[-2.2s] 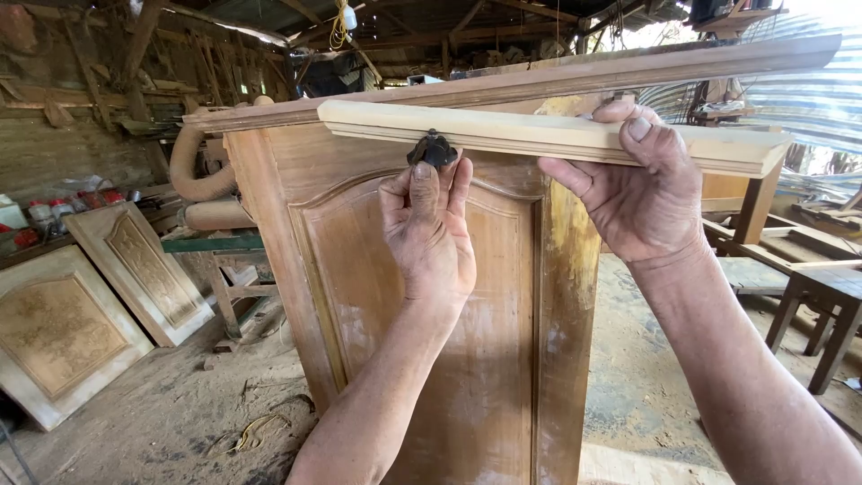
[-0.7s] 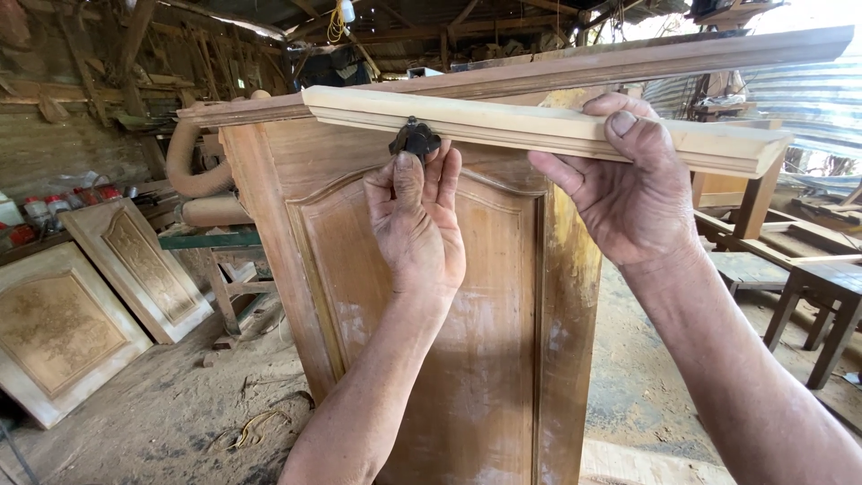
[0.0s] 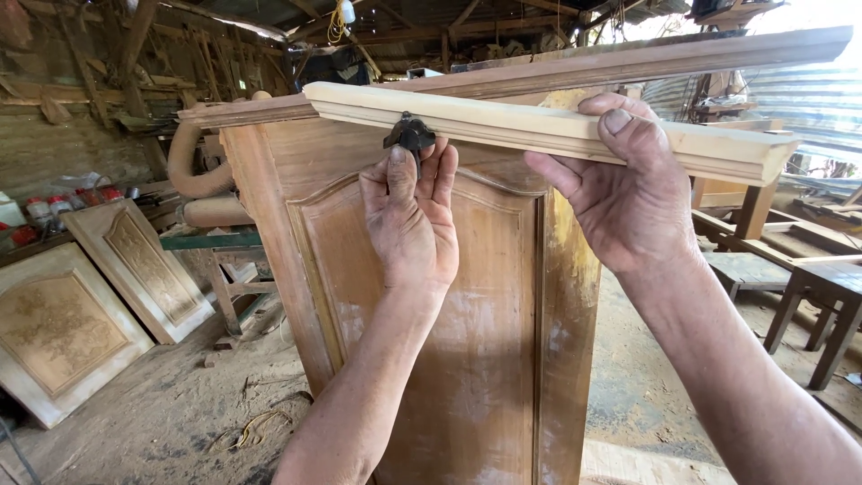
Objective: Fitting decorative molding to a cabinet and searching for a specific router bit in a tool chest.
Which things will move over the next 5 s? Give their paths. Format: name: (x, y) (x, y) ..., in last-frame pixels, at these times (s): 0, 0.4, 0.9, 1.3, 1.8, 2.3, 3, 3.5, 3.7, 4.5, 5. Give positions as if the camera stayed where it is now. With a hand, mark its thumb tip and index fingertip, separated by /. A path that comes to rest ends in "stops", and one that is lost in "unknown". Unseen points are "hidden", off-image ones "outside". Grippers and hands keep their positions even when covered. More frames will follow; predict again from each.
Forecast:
pale wooden molding strip: (550, 131) (545, 136) (542, 141) (542, 144) (543, 141) (543, 142) (543, 142) (544, 142) (547, 142) (604, 82) (594, 48)
black router bit: (409, 135) (416, 141) (414, 143) (411, 145) (411, 141) (412, 142) (414, 143) (416, 144) (417, 143) (329, 95) (400, 62)
left hand: (397, 156)/(400, 162) (404, 161)/(402, 167) (403, 162)/(402, 169) (400, 164)/(401, 170) (400, 160)/(401, 167) (400, 163)/(402, 169) (402, 163)/(401, 167) (404, 163)/(405, 171) (406, 163)/(405, 171) (325, 57)/(321, 59) (431, 74)/(426, 67)
right hand: (609, 118)/(590, 114) (604, 124)/(589, 121) (599, 130)/(586, 127) (597, 134)/(586, 130) (599, 130)/(587, 125) (598, 132)/(588, 129) (600, 133)/(593, 127) (601, 133)/(592, 129) (603, 133)/(596, 129) (650, 58)/(651, 56) (658, 4)/(652, 17)

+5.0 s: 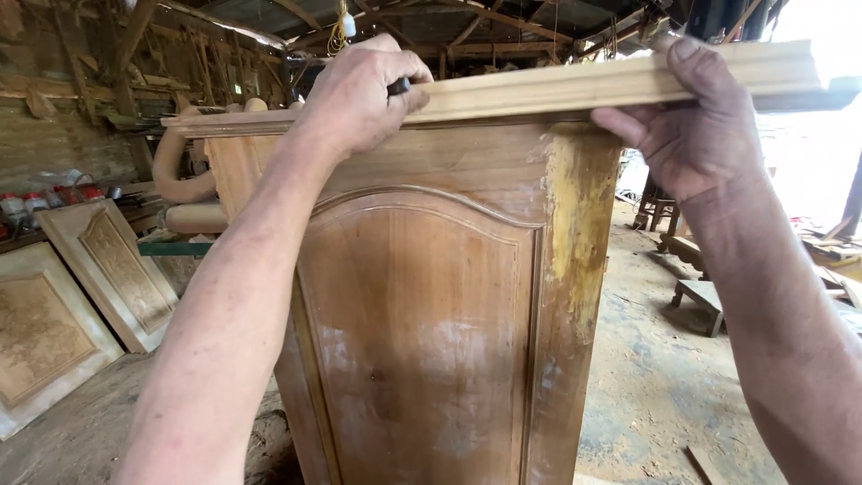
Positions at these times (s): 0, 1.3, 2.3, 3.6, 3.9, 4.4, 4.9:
pale wooden molding strip: (599, 85) (573, 71) (552, 74) stops
black router bit: (399, 86) (409, 104) (396, 101) (385, 94) stops
left hand: (430, 100)/(426, 93) (401, 45)/(435, 86) (386, 72)/(388, 70) (377, 89)/(371, 75) (378, 90)/(370, 77) stops
right hand: (668, 47)/(660, 59) (698, 70)/(699, 72) (679, 65)/(691, 45) (675, 66)/(693, 37) (675, 66)/(694, 37) (678, 64)/(700, 35) (672, 67)/(690, 43)

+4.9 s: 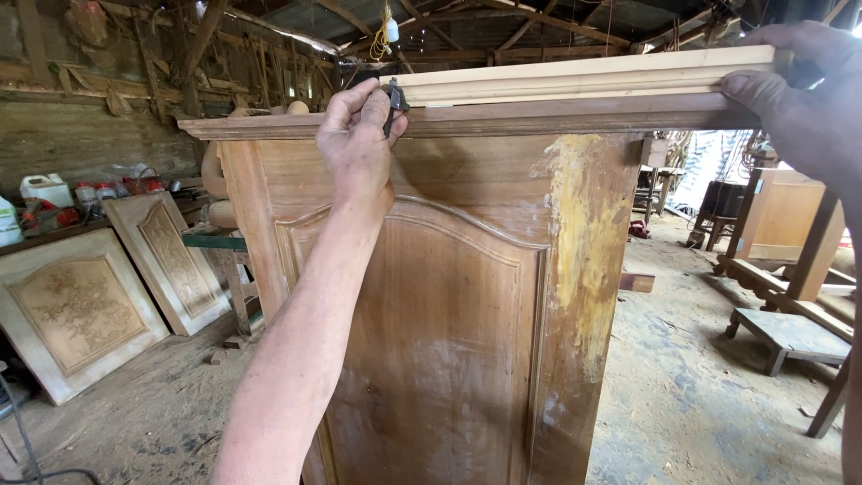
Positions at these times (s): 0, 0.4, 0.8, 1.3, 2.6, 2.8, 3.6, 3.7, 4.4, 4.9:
pale wooden molding strip: (575, 78) (575, 78) (574, 78) (573, 76) (577, 79) (581, 100) (602, 215) (604, 200) (590, 142) (642, 156)
black router bit: (393, 100) (394, 100) (393, 99) (392, 98) (403, 150) (409, 219) (399, 180) (407, 164) (434, 148) (459, 157)
left hand: (383, 95)/(379, 83) (384, 95)/(380, 85) (384, 95)/(380, 86) (381, 94)/(379, 86) (383, 146)/(387, 136) (396, 211)/(392, 206) (381, 178)/(385, 167) (388, 163)/(392, 149) (414, 151)/(421, 140) (443, 157)/(447, 146)
right hand: (726, 69)/(751, 41) (722, 71)/(748, 39) (724, 69)/(745, 43) (731, 71)/(755, 37) (709, 87)/(756, 97) unknown

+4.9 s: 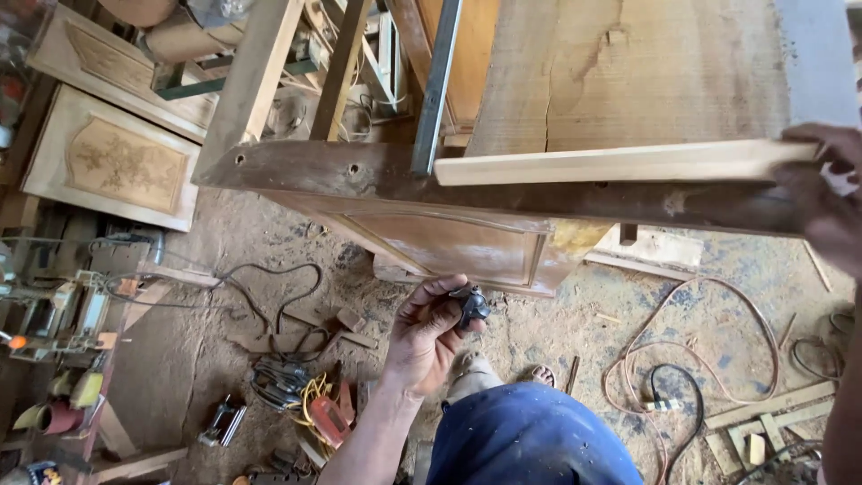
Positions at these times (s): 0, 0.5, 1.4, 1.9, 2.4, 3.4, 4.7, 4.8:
black router bit: (470, 306) (486, 300) (571, 453) outside outside outside outside outside
left hand: (461, 310)/(458, 281) (476, 298)/(477, 278) (571, 456)/(585, 442) outside outside outside outside outside
right hand: (786, 170)/(783, 137) (791, 211)/(805, 222) (582, 467)/(575, 463) outside outside outside outside outside

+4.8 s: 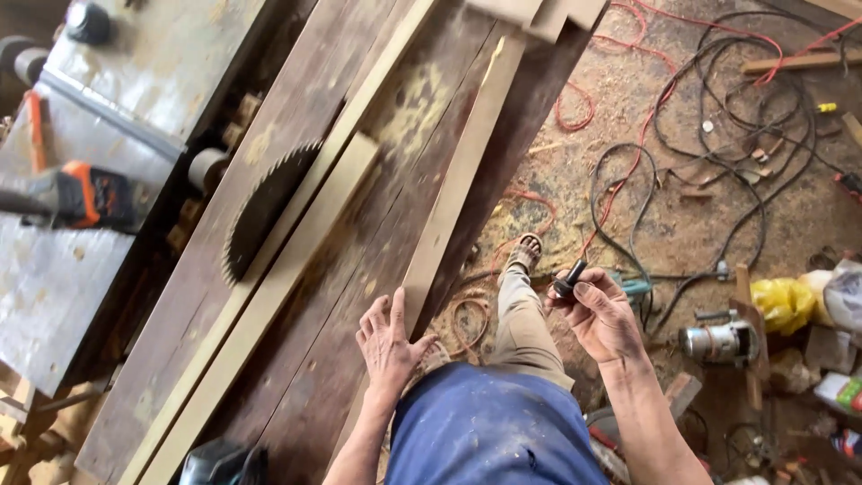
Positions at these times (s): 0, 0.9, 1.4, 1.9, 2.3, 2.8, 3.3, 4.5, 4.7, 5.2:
black router bit: (568, 280) (611, 107) (613, 101) (572, 79) (578, 68) (671, 165) (677, 74) outside outside outside
flat wooden plank: (444, 216) (260, 142) (460, 277) (466, 261) (472, 237) (481, 201) (481, 201) hidden hidden hidden
left hand: (433, 341)/(400, 290) (389, 207)/(363, 193) (444, 292)/(434, 287) (461, 275)/(470, 271) (517, 228)/(517, 232) (489, 224)/(479, 208) (604, 31)/(595, 12) outside outside outside
right hand: (578, 286)/(578, 277) (624, 111)/(629, 106) (618, 104)/(629, 95) (574, 86)/(583, 76) (581, 70)/(592, 62) (674, 166)/(685, 162) (680, 76)/(692, 69) outside outside outside

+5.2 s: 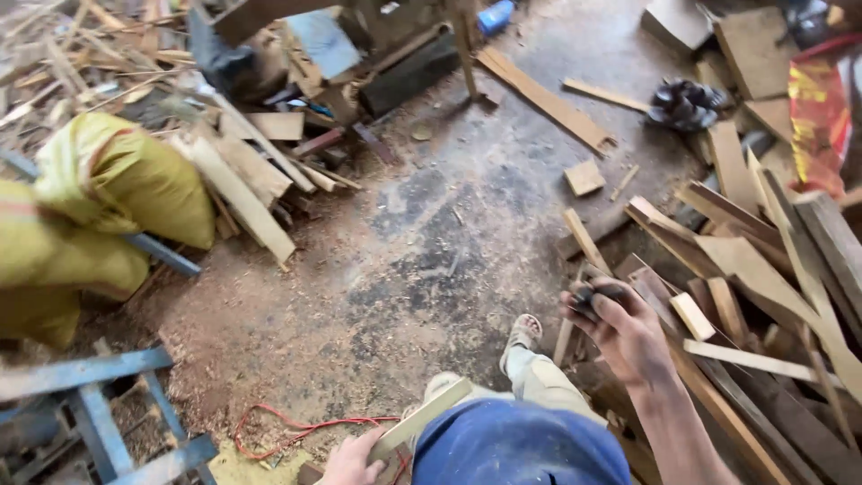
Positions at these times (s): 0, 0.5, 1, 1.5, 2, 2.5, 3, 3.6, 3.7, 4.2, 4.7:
black router bit: (589, 298) (532, 127) (500, 55) outside outside outside outside outside outside outside outside
left hand: (384, 464)/(385, 425) (413, 328)/(404, 321) unknown
right hand: (597, 301)/(592, 288) (545, 120)/(531, 121) (501, 44)/(494, 47) outside outside outside outside outside outside outside outside

